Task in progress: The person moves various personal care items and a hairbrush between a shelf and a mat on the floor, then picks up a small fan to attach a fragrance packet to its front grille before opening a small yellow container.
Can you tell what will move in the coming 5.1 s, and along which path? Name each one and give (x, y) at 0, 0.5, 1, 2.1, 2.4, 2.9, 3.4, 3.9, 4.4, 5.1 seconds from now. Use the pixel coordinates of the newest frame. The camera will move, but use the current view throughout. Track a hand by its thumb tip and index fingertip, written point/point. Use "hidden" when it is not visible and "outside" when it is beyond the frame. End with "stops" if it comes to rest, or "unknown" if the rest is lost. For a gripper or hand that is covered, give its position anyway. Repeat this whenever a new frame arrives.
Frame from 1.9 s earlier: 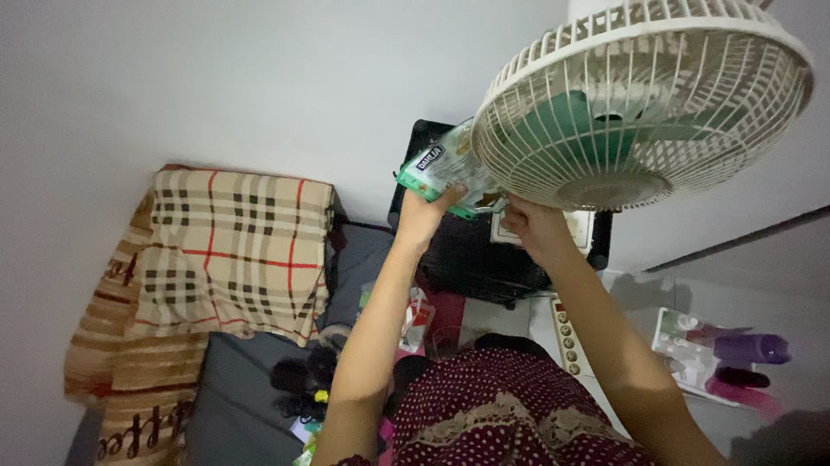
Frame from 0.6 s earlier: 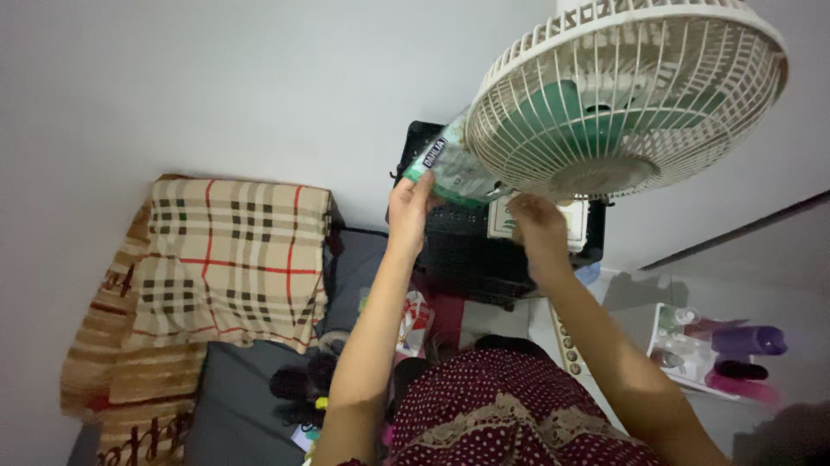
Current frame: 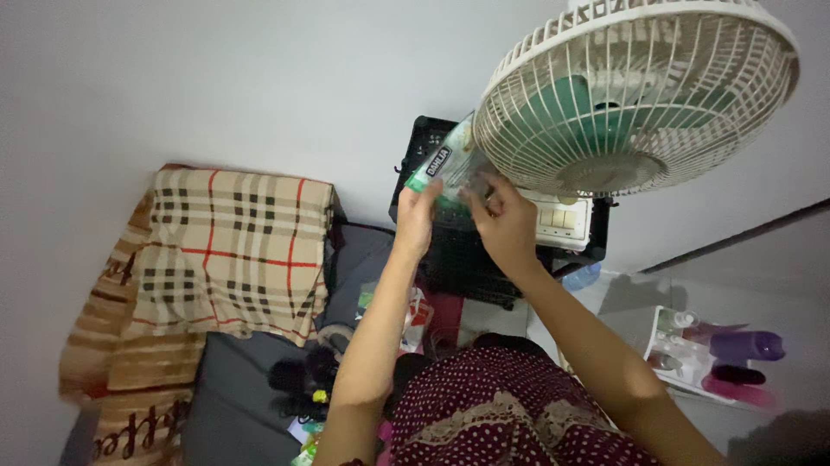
green fragrance packet: (451, 166) (467, 158) (455, 165) (451, 165) (454, 150) (452, 159) (464, 140) (471, 160) (460, 174) (460, 174)
left hand: (438, 180)/(446, 169) (452, 174)/(454, 168) (457, 156)/(461, 161) (462, 143)/(459, 151) (452, 139)/(449, 136) (466, 141)/(464, 117) (458, 124)/(454, 101) (457, 156)/(450, 126) (400, 235)/(407, 228) (447, 406)/(432, 403)
right hand: (466, 196)/(485, 165) (465, 186)/(478, 150) (457, 173)/(470, 154) (459, 170)/(466, 169) (460, 178)/(474, 153) (456, 171)/(466, 159) (456, 196)/(458, 193) (494, 206)/(501, 212) (497, 217)/(476, 221) (447, 359)/(405, 378)

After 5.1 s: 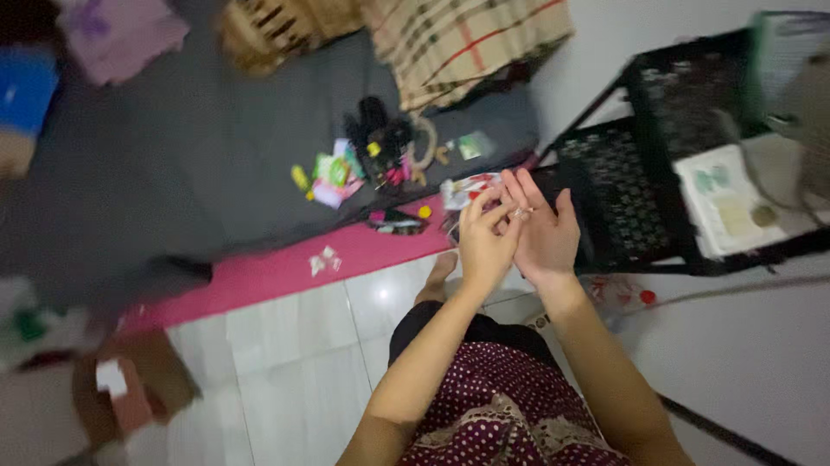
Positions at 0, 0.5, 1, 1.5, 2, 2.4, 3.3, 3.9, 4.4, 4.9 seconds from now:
crumpled white tissue: (316, 265) (316, 265) (316, 265) (316, 265) (316, 265) (316, 265) (240, 335) (239, 327) stops
small crumpled white tissue: (328, 252) (328, 252) (328, 252) (328, 252) (328, 252) (328, 252) (255, 319) (258, 309) (261, 310) (247, 310)
left hand: (521, 219)/(514, 206) (389, 293)/(381, 287) (263, 360)/(268, 356) (317, 336)/(318, 333) (351, 312)/(350, 308) (349, 318)/(350, 314) (232, 334)/(233, 330) (235, 335)/(233, 329) (233, 331)/(231, 328) (232, 329)/(232, 332)
right hand: (569, 190)/(517, 171) (403, 259)/(365, 257) (386, 280)/(364, 282) (425, 303)/(418, 305) (408, 292)/(409, 290) (409, 269)/(415, 268) (260, 322)/(255, 311) (262, 305)/(257, 304) (262, 307)/(259, 310) (262, 308)/(261, 314)

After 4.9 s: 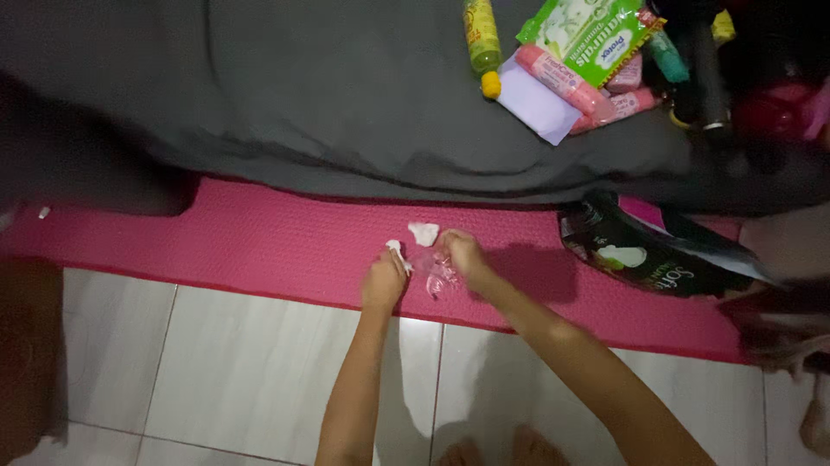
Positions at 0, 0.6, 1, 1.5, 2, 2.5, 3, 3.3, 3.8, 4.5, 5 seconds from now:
crumpled white tissue: (397, 254) (409, 254) (412, 259) (415, 259) (429, 268) stops
small crumpled white tissue: (424, 233) (430, 232) (436, 232) (436, 241) (470, 248) stops
green Naturals packet: (586, 34) (586, 34) (586, 34) (586, 34) (586, 34) (586, 34) (586, 34) (586, 34) (586, 34) (604, 8) outside
left hand: (395, 253)/(391, 260) (402, 256)/(400, 244) (400, 253)/(398, 248) (408, 245)/(408, 245) (493, 269)/(483, 237) (439, 235)/(471, 211) (448, 232)/(462, 232) (465, 225)/(479, 224) (644, 113)/(649, 127) (549, 31)/(538, 33) (573, 37)/(564, 13)
right hand: (446, 238)/(442, 247) (445, 245)/(434, 226) (444, 240)/(445, 233) (439, 245)/(442, 241) (524, 234)/(478, 228) (554, 287)/(559, 265) (614, 255)/(606, 229) (784, 134)/(775, 113) (796, 112)/(780, 99) (671, 95)/(661, 78) (576, 45)/(565, 8)

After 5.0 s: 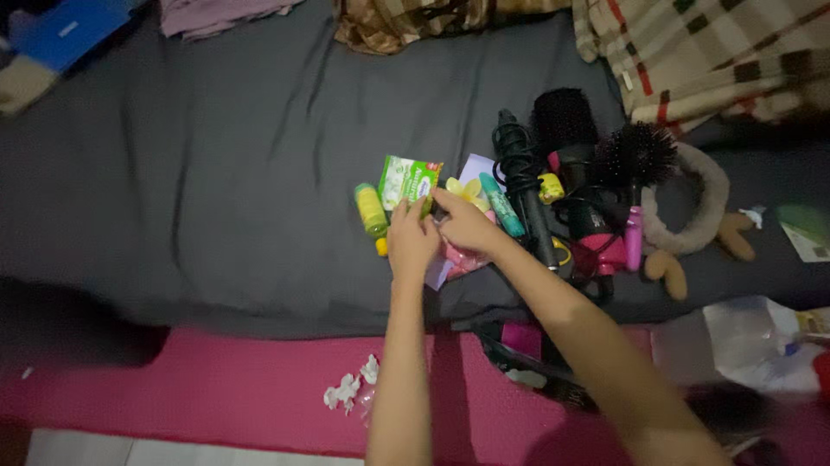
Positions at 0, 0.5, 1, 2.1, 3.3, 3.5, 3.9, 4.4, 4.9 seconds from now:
green Naturals packet: (410, 184) (419, 188) (420, 212) stops
small yellow container: (550, 188) hidden hidden (580, 218) (666, 309) (668, 330) (664, 351) (674, 309) (681, 311)
yellow oval container cap: hidden hidden hidden (585, 200) (698, 307) (716, 306) (711, 330) (715, 308) (718, 308)
left hand: (430, 219)/(422, 200) (427, 210)/(426, 199) (455, 214)/(456, 206) (571, 225)/(597, 207) (669, 345)/(671, 306) (664, 358)/(669, 318) (650, 374)/(654, 333) (673, 341)/(676, 298) (684, 344)/(680, 318)
right hand: (441, 218)/(429, 191) (549, 184)/(548, 169) (551, 197)/(558, 184) (617, 250)/(628, 211) (700, 326)/(688, 302) (739, 314)/(691, 304) (760, 324)/(708, 328) (718, 338)/(721, 298) (691, 318)/(689, 314)

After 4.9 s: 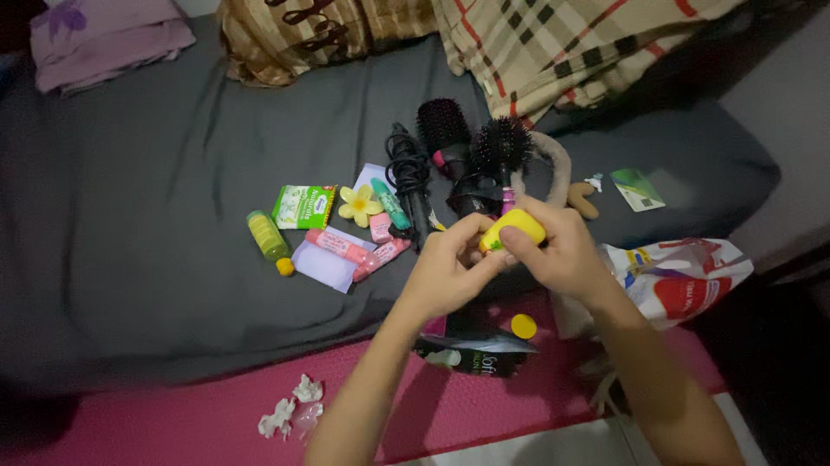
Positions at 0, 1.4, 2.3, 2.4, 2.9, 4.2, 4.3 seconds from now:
small yellow container: (508, 236) (487, 224) (478, 239) (479, 242) (396, 223) (521, 375) (547, 407)
yellow oval container cap: (524, 224) (502, 211) (489, 227) (491, 231) (483, 253) (625, 276) (634, 245)
left hand: (509, 258)/(505, 240) (469, 210)/(480, 221) (458, 207)/(458, 228) (457, 213)/(458, 232) (368, 189)/(402, 205) (434, 225)/(492, 201) (452, 215)/(501, 186)
right hand: (505, 234)/(509, 235) (492, 210)/(492, 194) (474, 232)/(479, 214) (474, 235)/(479, 215) (493, 261)/(506, 220) (640, 279)/(643, 237) (615, 266)/(639, 202)

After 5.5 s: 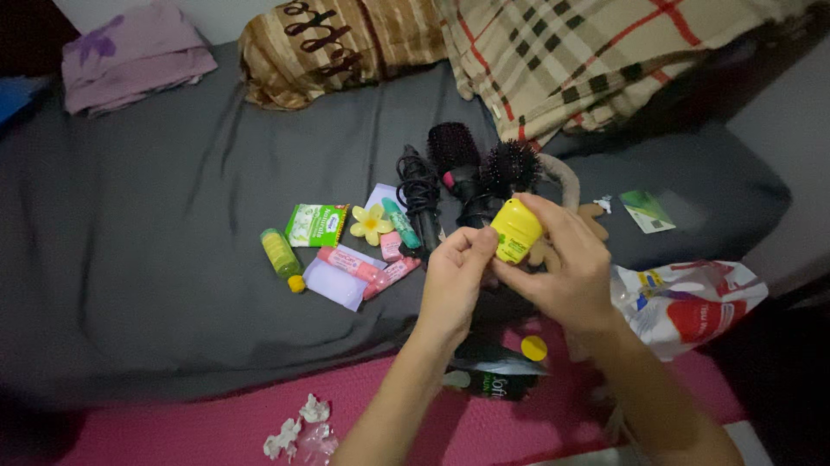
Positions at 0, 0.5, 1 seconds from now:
small yellow container: (514, 236) (517, 235) (597, 238)
yellow oval container cap: (521, 216) (525, 215) (611, 224)
left hand: (487, 233)/(496, 246) (489, 233)/(502, 239) (569, 243)/(584, 229)
right hand: (496, 255)/(525, 196) (501, 260)/(526, 199) (619, 256)/(629, 208)

